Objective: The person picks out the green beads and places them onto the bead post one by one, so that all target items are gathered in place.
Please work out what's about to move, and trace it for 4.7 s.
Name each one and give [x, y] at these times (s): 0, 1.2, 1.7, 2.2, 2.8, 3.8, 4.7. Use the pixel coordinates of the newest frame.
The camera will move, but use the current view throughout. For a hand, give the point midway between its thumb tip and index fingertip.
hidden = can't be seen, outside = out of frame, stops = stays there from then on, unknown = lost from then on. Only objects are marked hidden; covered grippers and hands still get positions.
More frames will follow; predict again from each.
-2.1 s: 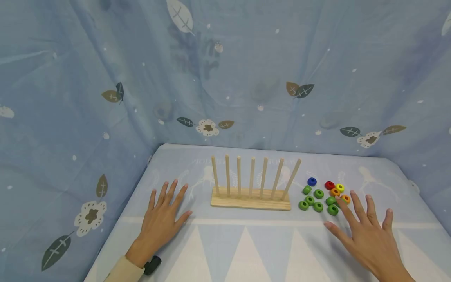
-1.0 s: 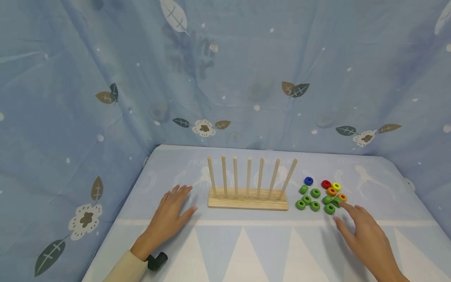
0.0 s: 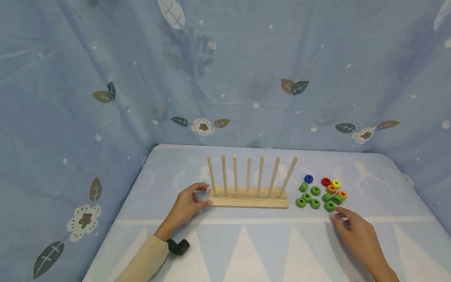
green wooden bead: [329, 205] [329, 205] [330, 206] [329, 207] [330, 204] [314, 199] [301, 200]
right hand: [332, 215] [332, 208] [330, 207] [329, 209] [329, 206] [312, 201] [299, 199]

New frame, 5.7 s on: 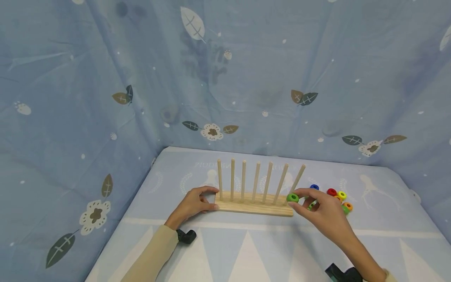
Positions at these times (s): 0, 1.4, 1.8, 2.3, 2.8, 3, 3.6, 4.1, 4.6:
green wooden bead: [292, 198] [265, 188] [255, 184] [248, 177] [238, 169] [233, 166] [222, 161] [221, 157] [220, 178]
right hand: [290, 201] [262, 192] [251, 188] [244, 181] [234, 172] [230, 170] [219, 163] [216, 158] [215, 161]

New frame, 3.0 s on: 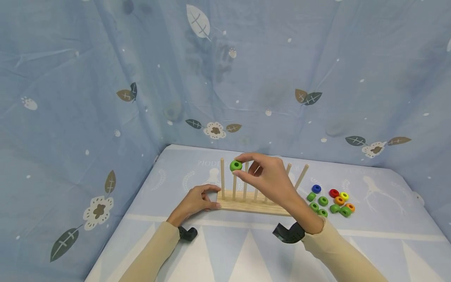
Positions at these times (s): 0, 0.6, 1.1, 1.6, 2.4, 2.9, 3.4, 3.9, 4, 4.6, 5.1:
green wooden bead: [235, 165] [225, 160] [223, 155] [222, 177] [223, 197] stops
right hand: [233, 168] [223, 161] [220, 156] [219, 159] [241, 175] [257, 188] [276, 200] [294, 206] [297, 206] [317, 204] [327, 204]

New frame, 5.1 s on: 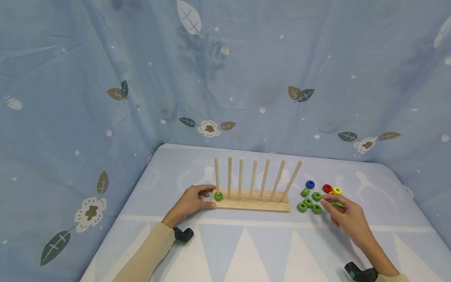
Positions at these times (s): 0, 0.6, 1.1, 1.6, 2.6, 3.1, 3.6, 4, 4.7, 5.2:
green wooden bead: [338, 204] [338, 204] [338, 204] [340, 207] [344, 214] [343, 212] [336, 207] [329, 205] [312, 204] [301, 203]
right hand: [321, 199] [328, 198] [333, 204] [337, 210] [343, 215] [341, 212] [333, 209] [325, 207] [310, 203] [300, 203]

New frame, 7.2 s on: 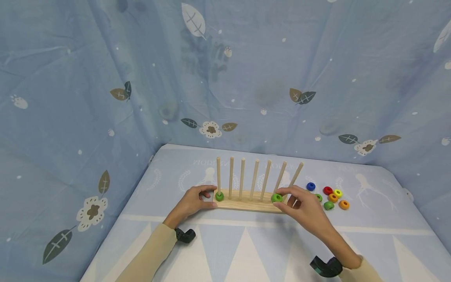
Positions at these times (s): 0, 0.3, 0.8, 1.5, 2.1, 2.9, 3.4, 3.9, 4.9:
green wooden bead: [276, 198] [270, 196] [259, 194] [250, 190] [241, 186] [227, 172] [220, 161] [218, 157] [217, 158]
right hand: [273, 199] [266, 198] [255, 196] [247, 190] [238, 187] [224, 173] [217, 162] [215, 157] [218, 158]

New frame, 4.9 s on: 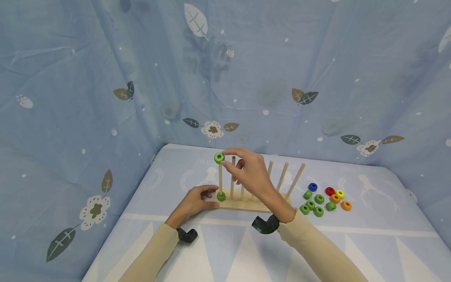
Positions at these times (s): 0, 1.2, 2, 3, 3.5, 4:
green wooden bead: [219, 157] [221, 192] stops
right hand: [219, 158] [235, 176] [258, 192] [282, 200] [297, 203] [314, 204]

